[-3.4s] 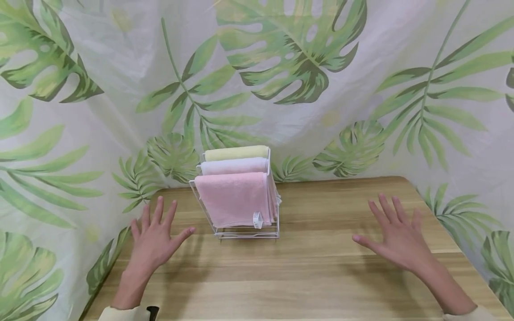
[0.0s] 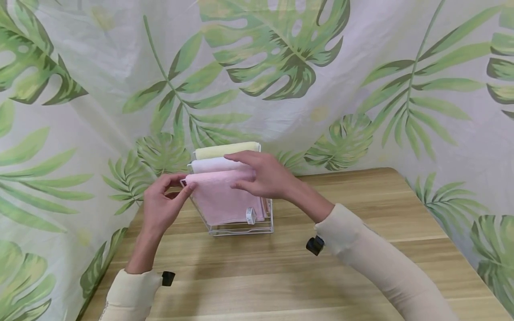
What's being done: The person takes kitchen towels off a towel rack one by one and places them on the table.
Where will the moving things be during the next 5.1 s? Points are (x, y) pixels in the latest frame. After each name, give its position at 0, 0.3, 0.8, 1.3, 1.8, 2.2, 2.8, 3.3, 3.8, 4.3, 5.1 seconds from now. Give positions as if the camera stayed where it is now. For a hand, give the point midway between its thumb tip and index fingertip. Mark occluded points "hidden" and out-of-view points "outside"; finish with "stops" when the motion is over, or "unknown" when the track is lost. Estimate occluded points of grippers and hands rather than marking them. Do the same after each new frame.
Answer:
pink towel: (226, 197) (226, 197) (226, 197) (227, 198) (228, 197) (229, 197) (230, 195) (228, 193) (226, 189) (220, 184) (226, 167)
right hand: (220, 172) (213, 175) (203, 170) (207, 177) (210, 177) (212, 177) (212, 174) (209, 170) (209, 165) (203, 160) (216, 135)

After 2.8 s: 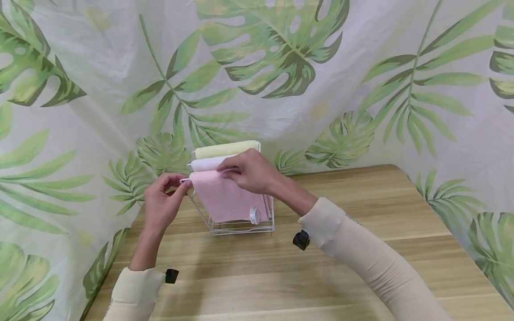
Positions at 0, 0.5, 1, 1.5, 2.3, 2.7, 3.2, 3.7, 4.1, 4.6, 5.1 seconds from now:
pink towel: (230, 195) (227, 193) (225, 189) (219, 184) (224, 167) (243, 155) (267, 153) (285, 155) (300, 162) (323, 177) (325, 204)
right hand: (211, 174) (208, 169) (208, 165) (202, 159) (214, 134) (240, 119) (266, 118) (286, 120) (302, 127) (315, 142) (311, 173)

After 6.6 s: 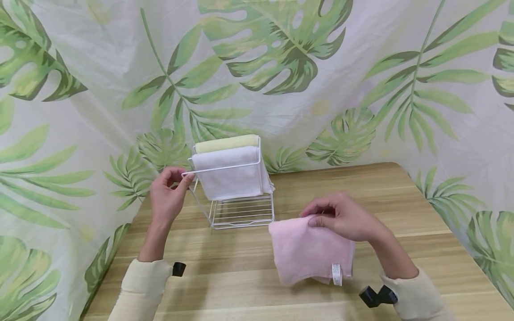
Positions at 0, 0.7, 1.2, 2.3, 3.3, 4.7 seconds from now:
pink towel: (312, 251) (307, 239) (308, 229) (304, 226) (303, 230) (302, 231)
right hand: (295, 220) (291, 213) (292, 200) (287, 197) (287, 202) (284, 201)

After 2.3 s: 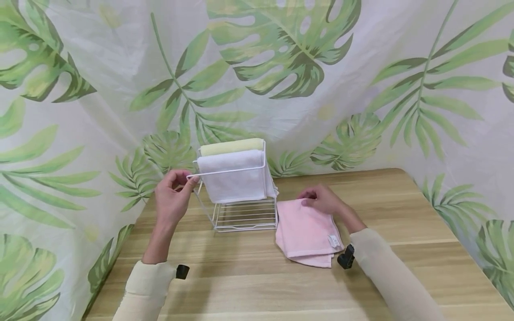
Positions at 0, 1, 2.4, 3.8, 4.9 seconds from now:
right hand: (291, 201) (290, 205) (288, 204) (276, 174) (237, 147)

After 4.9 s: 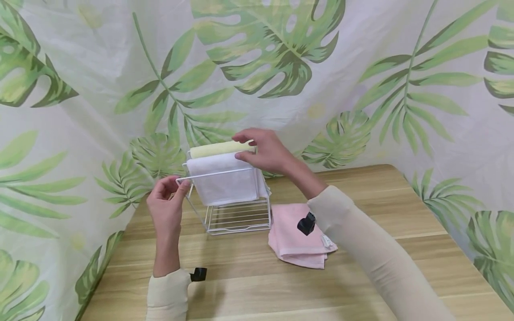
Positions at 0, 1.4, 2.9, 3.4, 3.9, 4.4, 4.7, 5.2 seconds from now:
white towel: (226, 178) (226, 179) (228, 181) (228, 179) (225, 173) (217, 162) (212, 154) (211, 143)
right hand: (226, 148) (209, 160) (211, 162) (210, 160) (207, 152) (201, 137) (195, 129) (194, 112)

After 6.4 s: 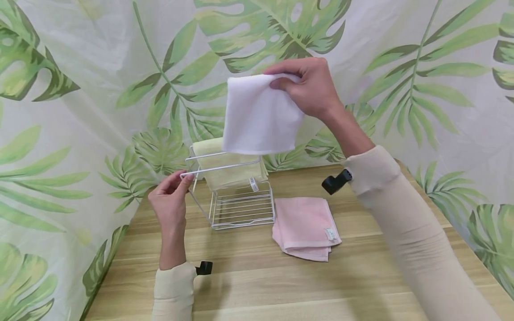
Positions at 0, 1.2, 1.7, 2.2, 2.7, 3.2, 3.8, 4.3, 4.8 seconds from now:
white towel: (262, 115) (318, 156) (328, 180) (339, 201) (354, 221) (369, 230) (374, 233) (374, 234) (375, 238)
right hand: (258, 80) (317, 127) (328, 154) (335, 175) (348, 194) (361, 204) (359, 208) (359, 210) (358, 213)

